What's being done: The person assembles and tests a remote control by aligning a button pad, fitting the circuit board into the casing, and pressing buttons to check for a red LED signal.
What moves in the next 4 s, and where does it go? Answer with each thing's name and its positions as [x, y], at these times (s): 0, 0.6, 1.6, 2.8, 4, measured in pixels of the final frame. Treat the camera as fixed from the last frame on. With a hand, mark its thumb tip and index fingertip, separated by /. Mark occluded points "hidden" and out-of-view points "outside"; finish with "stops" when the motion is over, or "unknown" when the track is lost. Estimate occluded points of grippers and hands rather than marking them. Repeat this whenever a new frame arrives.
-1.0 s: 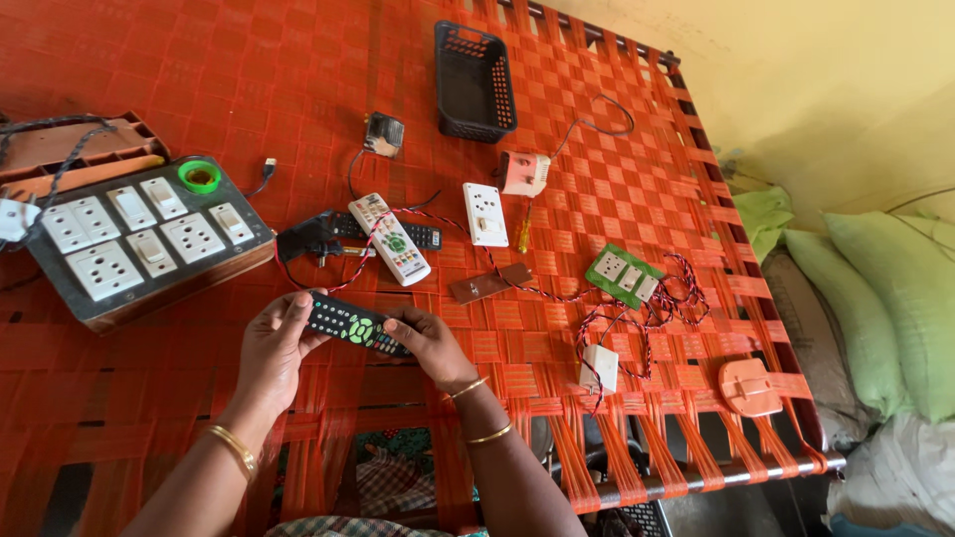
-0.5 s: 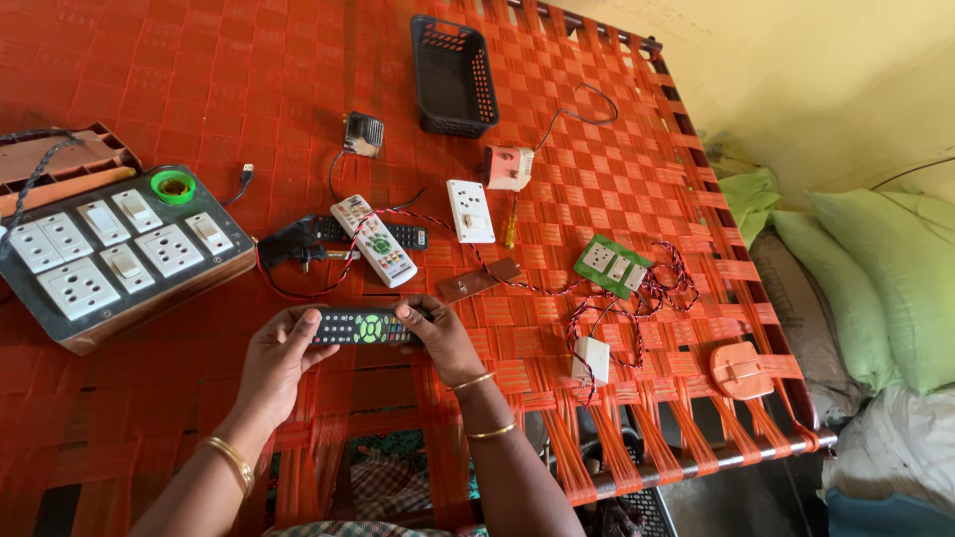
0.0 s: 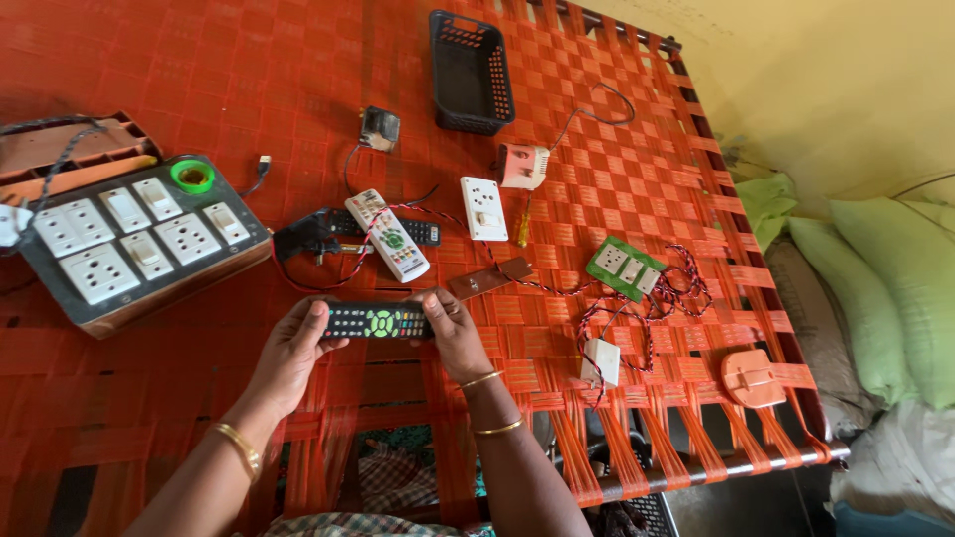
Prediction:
black remote control with green buttons: [376, 322] [364, 321] stops
left hand: [318, 306]/[335, 314] [325, 307]/[332, 304] [316, 326]/[317, 300] [317, 320]/[320, 284] [320, 321]/[319, 277]
right hand: [429, 295]/[412, 304] [408, 303]/[398, 307] [389, 317]/[387, 313] [393, 314]/[386, 309] [395, 311]/[378, 311]

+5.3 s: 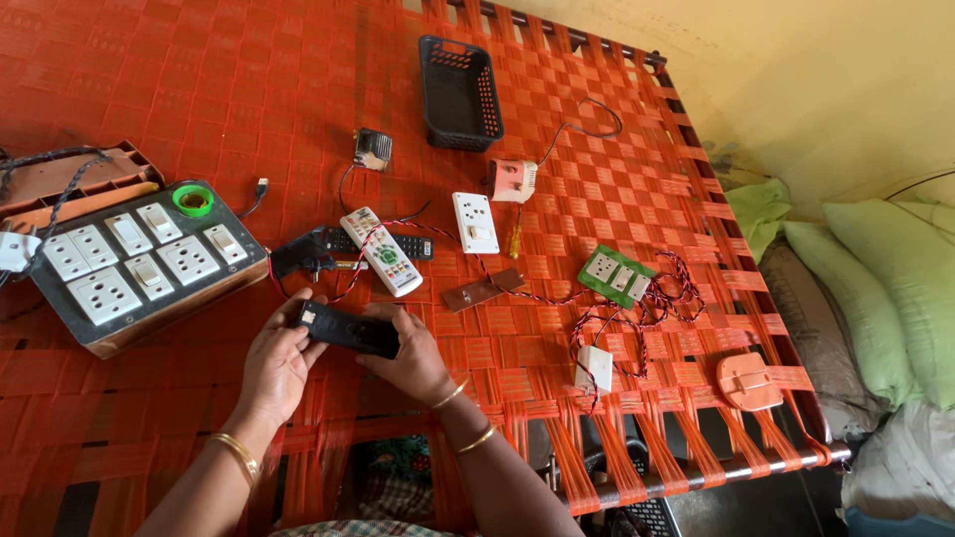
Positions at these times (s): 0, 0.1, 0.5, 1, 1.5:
black remote control with green buttons: [348, 330] [349, 331] [351, 331] [349, 330] [361, 349]
left hand: [301, 329]/[304, 293] [308, 331]/[305, 294] [325, 326]/[322, 300] [328, 328]/[324, 295] [368, 366]/[359, 324]

